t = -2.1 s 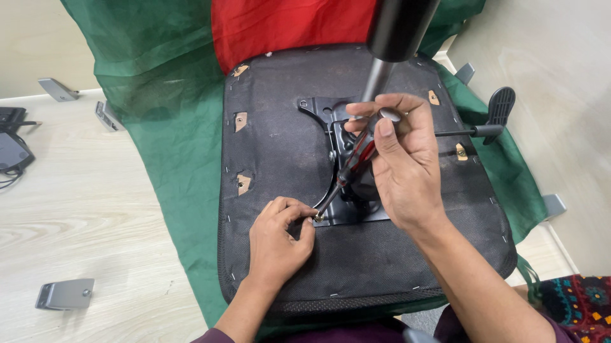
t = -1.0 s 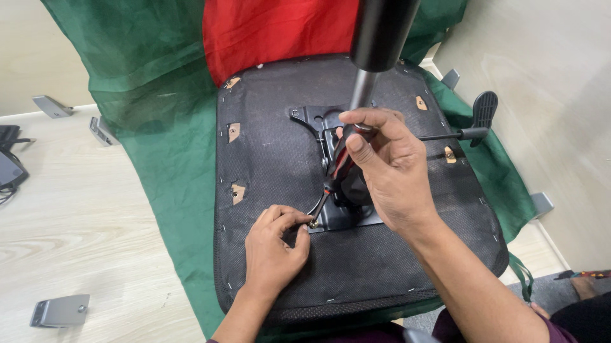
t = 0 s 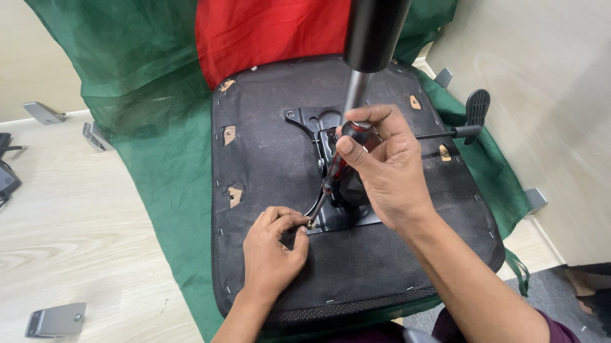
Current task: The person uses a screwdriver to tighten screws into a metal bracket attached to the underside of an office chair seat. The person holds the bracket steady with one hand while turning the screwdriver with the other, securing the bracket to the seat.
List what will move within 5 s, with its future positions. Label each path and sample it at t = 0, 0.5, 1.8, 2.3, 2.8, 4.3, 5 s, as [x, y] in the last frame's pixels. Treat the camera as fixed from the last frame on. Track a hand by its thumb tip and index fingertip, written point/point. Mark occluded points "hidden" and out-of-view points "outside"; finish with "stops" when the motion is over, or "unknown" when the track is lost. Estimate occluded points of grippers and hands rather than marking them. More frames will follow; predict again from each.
right hand: [346, 136]/[350, 117] [349, 136]/[347, 115] [359, 133]/[350, 114] [354, 133]/[354, 114] [350, 137]/[347, 114] [355, 132]/[354, 115] [371, 127]/[358, 114]

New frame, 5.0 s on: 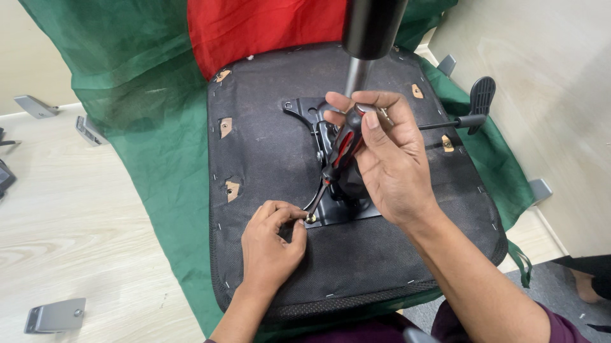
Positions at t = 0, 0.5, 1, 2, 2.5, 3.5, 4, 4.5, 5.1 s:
right hand: [371, 116]/[358, 102] [374, 116]/[352, 103] [373, 116]/[353, 95] [361, 119]/[360, 102] [359, 120]/[359, 103] [356, 124]/[360, 103] [366, 118]/[355, 101] stops

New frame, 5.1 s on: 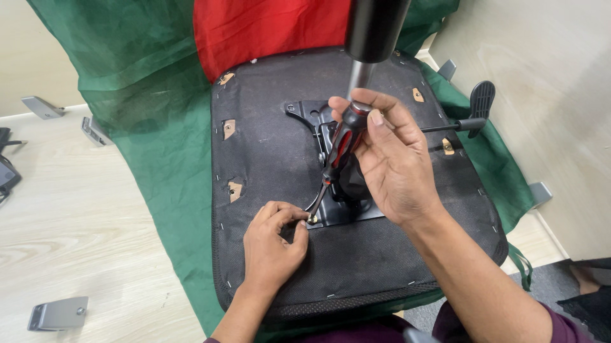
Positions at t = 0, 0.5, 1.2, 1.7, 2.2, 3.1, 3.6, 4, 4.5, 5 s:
right hand: [372, 118]/[358, 97] [378, 116]/[362, 92] [379, 114]/[364, 93] [378, 116]/[365, 99] [367, 122]/[358, 98] [376, 117]/[366, 97] [360, 127]/[355, 95] [372, 120]/[358, 96] [353, 132]/[353, 101] [365, 125]/[354, 92]

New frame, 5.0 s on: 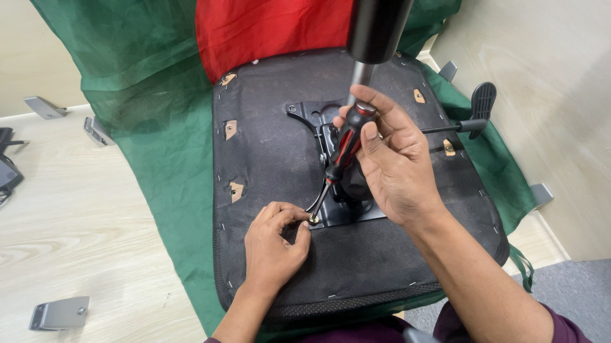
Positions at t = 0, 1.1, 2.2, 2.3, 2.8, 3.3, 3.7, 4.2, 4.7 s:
right hand: [366, 125]/[355, 93] [374, 118]/[357, 97] [375, 119]/[360, 95] [375, 119]/[362, 97] [356, 133]/[361, 104] [357, 133]/[362, 104] [358, 131]/[361, 102] [358, 132]/[361, 102] [365, 127]/[353, 102]

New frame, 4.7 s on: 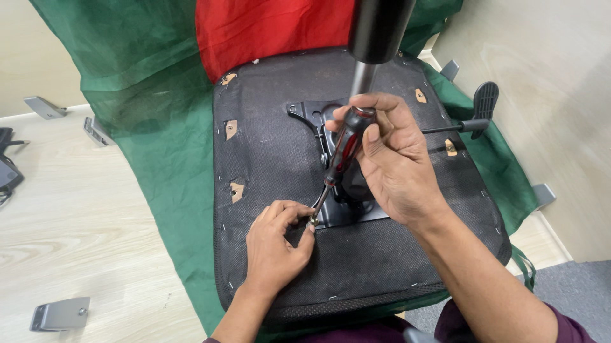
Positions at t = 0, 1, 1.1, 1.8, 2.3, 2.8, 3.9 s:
red and black screwdriver: [342, 157] [341, 163] [342, 163] [338, 163] [339, 164] [321, 174] [332, 168]
right hand: [366, 127]/[354, 101] [368, 128]/[356, 109] [367, 128]/[353, 109] [374, 123]/[352, 111] [368, 135]/[354, 115] [342, 147]/[319, 141] [366, 126]/[337, 124]

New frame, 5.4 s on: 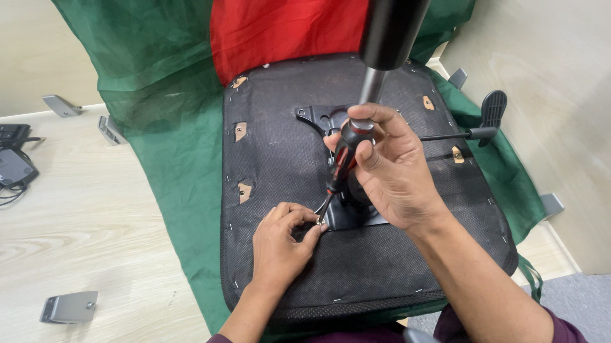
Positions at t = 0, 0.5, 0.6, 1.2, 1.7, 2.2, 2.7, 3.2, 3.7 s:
right hand: [363, 142]/[352, 114] [378, 129]/[355, 107] [370, 137]/[356, 109] [385, 125]/[365, 106] [388, 124]/[360, 104] [385, 125]/[362, 103] [388, 126]/[367, 110] [395, 119]/[360, 108] [393, 120]/[360, 103]

